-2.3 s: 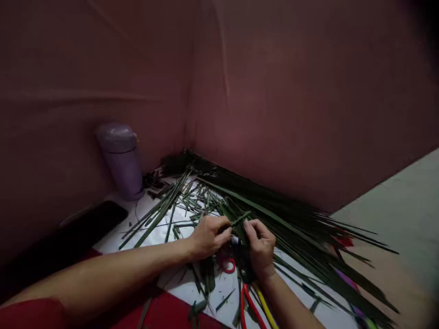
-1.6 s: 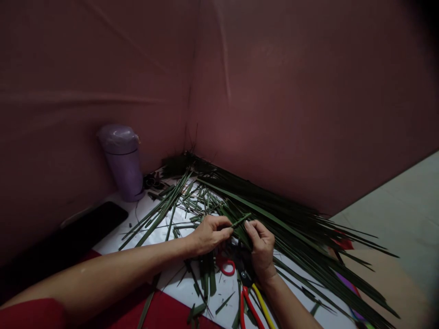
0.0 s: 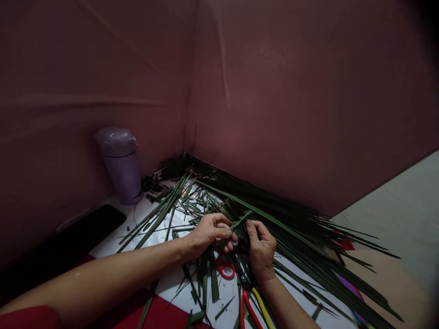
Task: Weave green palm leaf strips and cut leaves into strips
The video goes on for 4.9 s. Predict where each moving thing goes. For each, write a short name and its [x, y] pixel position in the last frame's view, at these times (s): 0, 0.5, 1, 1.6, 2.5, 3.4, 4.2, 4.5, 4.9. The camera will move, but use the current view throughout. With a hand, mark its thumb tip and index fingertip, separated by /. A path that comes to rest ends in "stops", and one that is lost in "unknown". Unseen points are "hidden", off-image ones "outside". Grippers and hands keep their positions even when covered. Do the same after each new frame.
woven green palm leaf figure: [239, 226] [240, 223] [237, 217] [234, 215] [237, 222] [230, 217] [232, 215] [234, 214] [237, 212]
left hand: [234, 234]/[234, 227] [235, 235]/[230, 231] [233, 227]/[230, 230] [231, 220]/[231, 229] [238, 235]/[234, 239] [229, 235]/[226, 238] [232, 233]/[234, 235] [232, 235]/[236, 230] [231, 225]/[230, 227]
right hand: [248, 223]/[246, 230] [250, 222]/[247, 229] [247, 225]/[250, 217] [238, 226]/[241, 218] [237, 229]/[236, 232] [232, 229]/[228, 230] [234, 227]/[227, 231] [233, 228]/[227, 223] [239, 224]/[233, 221]

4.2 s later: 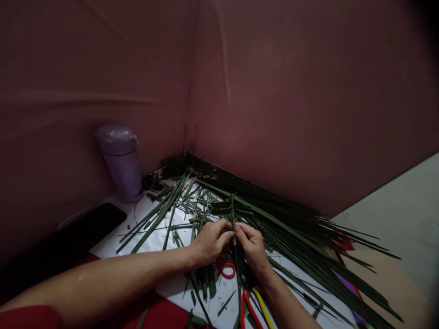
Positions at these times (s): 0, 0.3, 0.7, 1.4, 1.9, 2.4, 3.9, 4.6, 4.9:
left hand: [232, 232]/[234, 234] [233, 234]/[236, 230] [232, 224]/[231, 226] [229, 216]/[228, 235] [230, 218]/[229, 232] [232, 224]/[235, 226] [230, 216]/[228, 227] stops
right hand: [234, 226]/[227, 230] [234, 227]/[228, 222] [239, 223]/[233, 221] [230, 229]/[229, 232] [232, 229]/[230, 233] [237, 228]/[237, 226] [237, 229]/[241, 230] [239, 229]/[237, 238] [238, 229]/[237, 238]

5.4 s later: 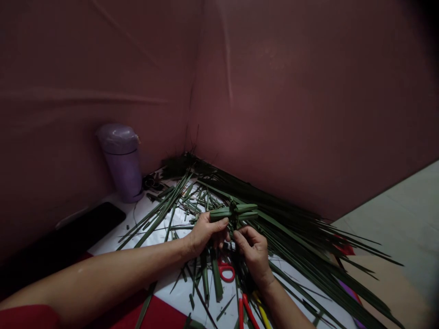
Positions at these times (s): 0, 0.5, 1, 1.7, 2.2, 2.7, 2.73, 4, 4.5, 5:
left hand: [229, 218]/[227, 233] [229, 219]/[228, 232] [231, 221]/[230, 234] [234, 227]/[237, 215] [233, 227]/[233, 237] [234, 226]/[235, 235] [234, 226]/[235, 233] [236, 231]/[241, 229] stops
right hand: [235, 233]/[237, 242] [234, 233]/[235, 242] [233, 232]/[232, 239] [234, 231]/[231, 237] [235, 234]/[235, 235] [237, 235]/[237, 233] [237, 235]/[237, 233] [238, 232]/[234, 232] [236, 235]/[231, 237] [233, 236]/[229, 243]

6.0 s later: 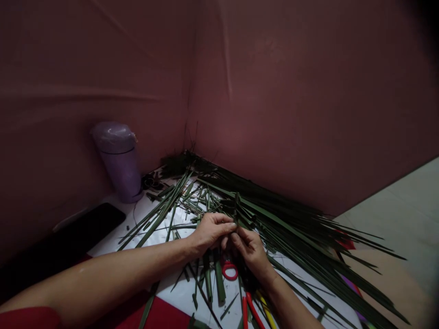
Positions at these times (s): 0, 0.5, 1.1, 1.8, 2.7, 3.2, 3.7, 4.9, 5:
woven green palm leaf figure: [237, 212] [233, 210] [231, 208] [231, 209] [233, 206] [235, 206] [236, 208] [257, 230] [259, 235]
scissors with red and yellow handles: [252, 298] [252, 298] [252, 298] [252, 298] [252, 298] [252, 298] [261, 323] outside outside
left hand: [238, 223]/[237, 229] [237, 223]/[230, 231] [238, 223]/[233, 229] [237, 221]/[229, 226] [232, 218]/[228, 223] [232, 217]/[228, 221] [233, 218]/[229, 223] [237, 235]/[243, 235] [238, 237]/[244, 240]
right hand: [231, 235]/[229, 244] [230, 235]/[227, 246] [231, 233]/[227, 245] [235, 228]/[237, 243] [237, 225]/[239, 241] [232, 228]/[238, 234] [265, 282]/[264, 292] outside/[276, 304] outside/[284, 318]

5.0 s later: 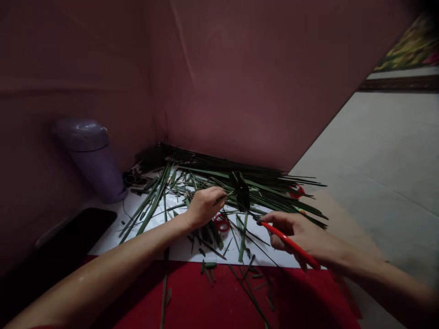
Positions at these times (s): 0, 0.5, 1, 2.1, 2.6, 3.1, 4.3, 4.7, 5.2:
woven green palm leaf figure: [239, 193] [243, 199] [245, 202] [246, 205] [246, 206] hidden [240, 209] [237, 211] [236, 222]
scissors with red and yellow handles: [274, 232] [266, 223] [265, 223] [262, 226] [261, 227] [270, 226] [245, 226] [253, 240] [262, 228]
left hand: [224, 199]/[229, 200] [226, 205]/[228, 206] [224, 206]/[228, 207] [225, 207]/[225, 208] [224, 207]/[225, 208] unknown
right hand: [267, 242]/[261, 232] [256, 229]/[260, 233] [254, 227]/[264, 232] [243, 224]/[253, 232] [244, 223]/[250, 229] [253, 218]/[261, 222] [244, 226]/[240, 217] [244, 234]/[248, 222] [251, 219]/[250, 208]

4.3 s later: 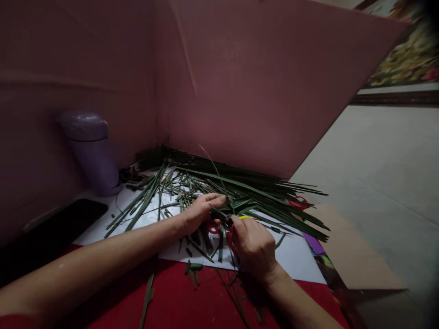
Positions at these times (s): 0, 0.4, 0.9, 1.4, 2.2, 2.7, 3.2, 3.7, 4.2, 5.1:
woven green palm leaf figure: [232, 208] [228, 211] [226, 222] [226, 224] [223, 228] [222, 229] [222, 232] stops
scissors with red and yellow handles: [234, 225] [241, 238] [255, 230] [249, 237] [246, 229] [243, 229] stops
left hand: [225, 200]/[227, 202] [225, 210]/[221, 210] [223, 215]/[227, 216] [222, 216]/[225, 214] [219, 220]/[224, 220] [219, 222]/[223, 222] stops
right hand: [234, 227]/[232, 217] [234, 234]/[238, 221] [243, 222]/[244, 210] [237, 235]/[238, 222] [246, 233]/[237, 221] [241, 235]/[234, 221] [242, 232]/[235, 219] [242, 236]/[235, 220] [244, 234]/[234, 222] [241, 236]/[233, 224]

